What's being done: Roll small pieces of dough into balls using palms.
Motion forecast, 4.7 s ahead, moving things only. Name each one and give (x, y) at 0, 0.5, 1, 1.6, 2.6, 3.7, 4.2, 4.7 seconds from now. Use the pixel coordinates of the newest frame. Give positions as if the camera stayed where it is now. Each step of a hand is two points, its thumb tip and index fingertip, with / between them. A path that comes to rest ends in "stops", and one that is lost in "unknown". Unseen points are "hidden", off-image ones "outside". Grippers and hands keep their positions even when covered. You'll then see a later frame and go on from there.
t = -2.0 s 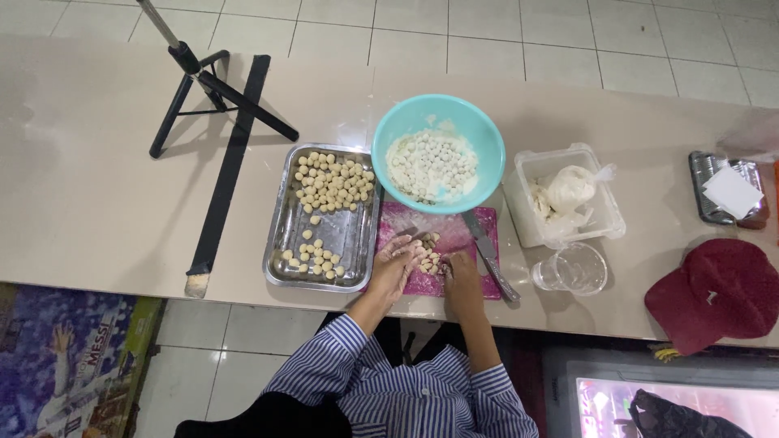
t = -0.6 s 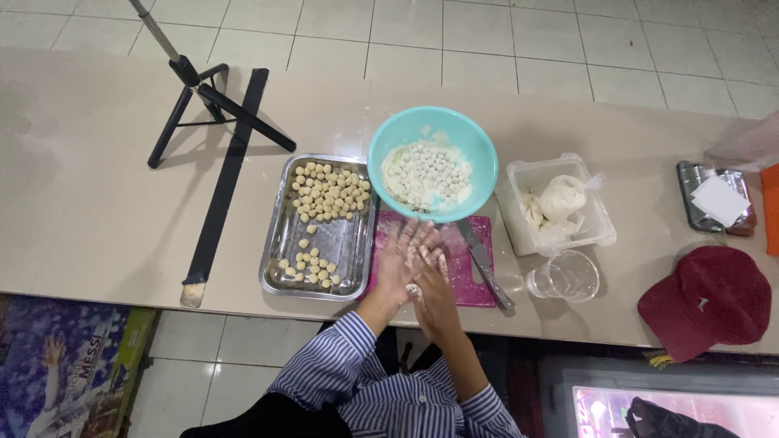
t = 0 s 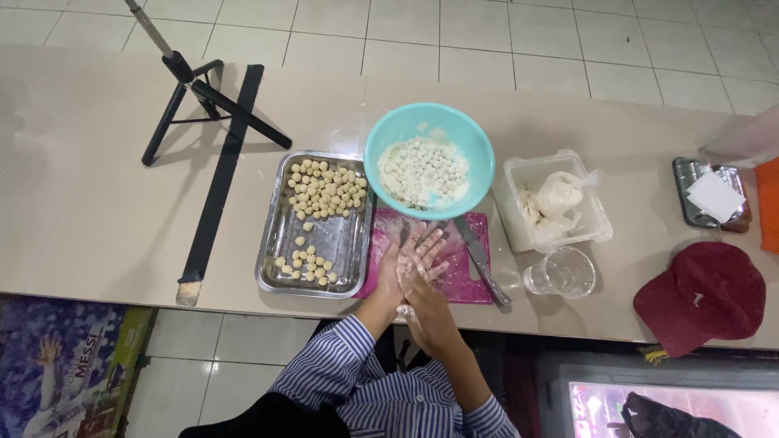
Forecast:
small pale dough pieces: hidden (401, 273) (410, 276) hidden (401, 272) hidden (438, 249) hidden
left hand: (392, 232)/(424, 225) (388, 227)/(420, 219) (391, 228)/(423, 218) (397, 231)/(432, 225) (393, 227)/(428, 223) (394, 233)/(431, 229) (390, 235)/(419, 231) (390, 246)/(406, 242)
right hand: (406, 312)/(404, 287) (412, 321)/(410, 295) (417, 317)/(414, 294) (415, 309)/(411, 278) (405, 316)/(401, 284) (410, 302)/(408, 277) (438, 255)/(428, 244) (448, 253)/(450, 242)

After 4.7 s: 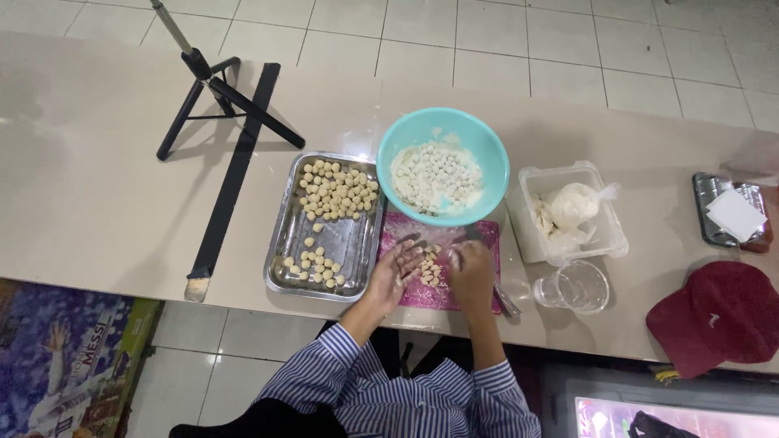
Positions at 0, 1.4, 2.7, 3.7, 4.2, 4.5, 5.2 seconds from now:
left hand: (396, 247)/(412, 244) (413, 231)/(428, 220) (409, 223)/(438, 213) (397, 217)/(434, 205) (409, 222)/(442, 212) (421, 244)/(457, 236) (418, 231)/(459, 229)
right hand: (454, 256)/(456, 245) (409, 284)/(408, 266) (406, 269)/(406, 239) (395, 279)/(398, 244) (398, 285)/(398, 252) (413, 271)/(420, 235) (396, 291)/(396, 263)

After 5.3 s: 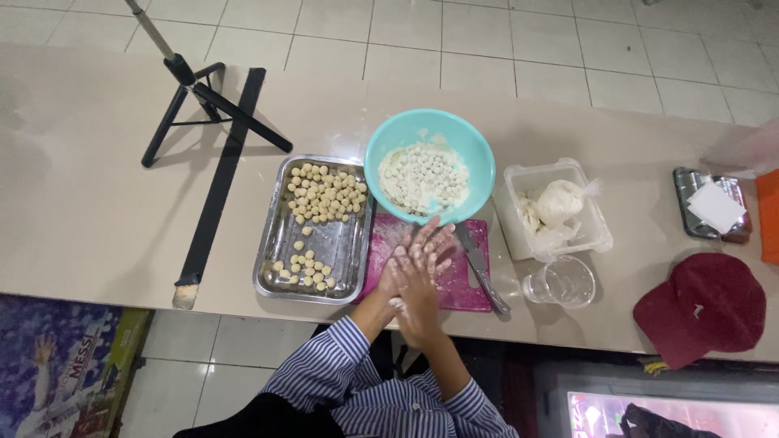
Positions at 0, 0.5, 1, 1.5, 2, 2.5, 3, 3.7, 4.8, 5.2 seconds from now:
small pale dough pieces: hidden hidden hidden hidden hidden hidden (427, 264) (451, 202) hidden hidden
left hand: (402, 227)/(436, 218) (403, 232)/(437, 221) (401, 229)/(439, 219) (396, 228)/(433, 217) (400, 235)/(429, 225) (385, 235)/(414, 225) (383, 244)/(400, 239) (391, 251)/(406, 249) (404, 264)/(401, 251) (397, 257)/(401, 250)
right hand: (390, 291)/(388, 263) (387, 291)/(386, 258) (386, 291)/(388, 255) (386, 290)/(390, 255) (399, 280)/(395, 250) (394, 281)/(391, 253) (428, 266)/(425, 261) (450, 203)/(451, 196) (431, 293)/(429, 279) (434, 288)/(434, 273)

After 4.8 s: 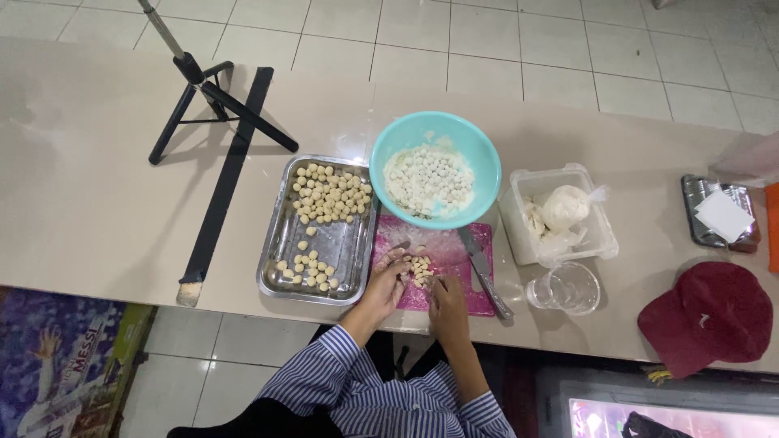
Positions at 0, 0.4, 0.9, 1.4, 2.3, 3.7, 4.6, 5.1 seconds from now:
small pale dough pieces: (430, 280) (433, 280) (415, 267) hidden hidden hidden hidden hidden
left hand: (407, 265)/(404, 252) (400, 258)/(403, 251) (412, 250)/(428, 242) (392, 244)/(415, 227) (387, 233)/(413, 221) (386, 230)/(414, 218) (391, 231)/(417, 219) (372, 232)/(400, 218)
right hand: (433, 294)/(431, 280) (436, 290)/(436, 275) (411, 284)/(414, 271) (390, 293)/(388, 260) (389, 291)/(392, 254) (390, 297)/(391, 260) (389, 295)/(387, 260) (398, 288)/(396, 254)

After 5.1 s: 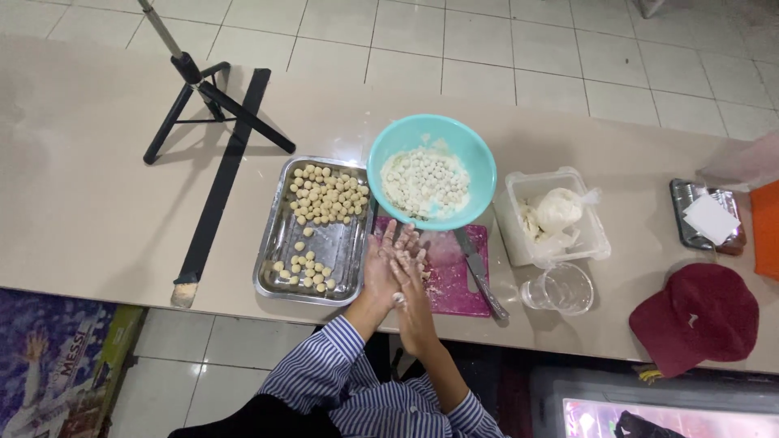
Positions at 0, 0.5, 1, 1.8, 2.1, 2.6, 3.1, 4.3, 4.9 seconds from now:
left hand: (369, 236)/(396, 221) (370, 243)/(393, 231) (386, 248)/(387, 240) (394, 257)/(390, 242) (393, 257)/(392, 239) (399, 262)/(395, 244) (402, 261)/(398, 248) (404, 244)/(419, 237) (386, 239)/(416, 228)
right hand: (397, 292)/(394, 258) (426, 254)/(422, 242) (447, 255)/(446, 242) (415, 276)/(415, 261) (423, 268)/(422, 258) (427, 270)/(425, 257) (427, 271)/(427, 263) (408, 286)/(404, 269) (390, 292)/(384, 258)

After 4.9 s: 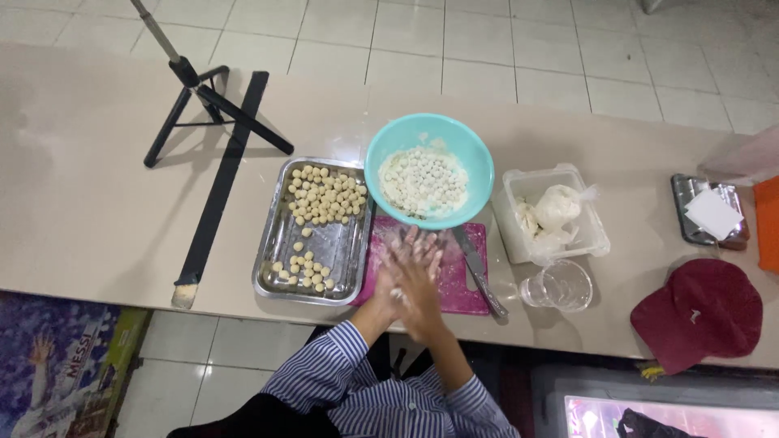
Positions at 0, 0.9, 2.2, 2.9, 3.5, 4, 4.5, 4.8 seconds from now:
left hand: (387, 241)/(417, 230) (389, 240)/(422, 221) (397, 253)/(433, 243) (384, 237)/(411, 233) (391, 245)/(403, 241) (402, 260)/(396, 242) (397, 260)/(397, 247) (398, 260)/(402, 248)
right hand: (390, 294)/(384, 260) (380, 298)/(381, 265) (407, 277)/(414, 239) (397, 281)/(394, 256) (439, 230)/(438, 227) (427, 289)/(445, 267) (416, 294)/(420, 276) (420, 290)/(420, 273)

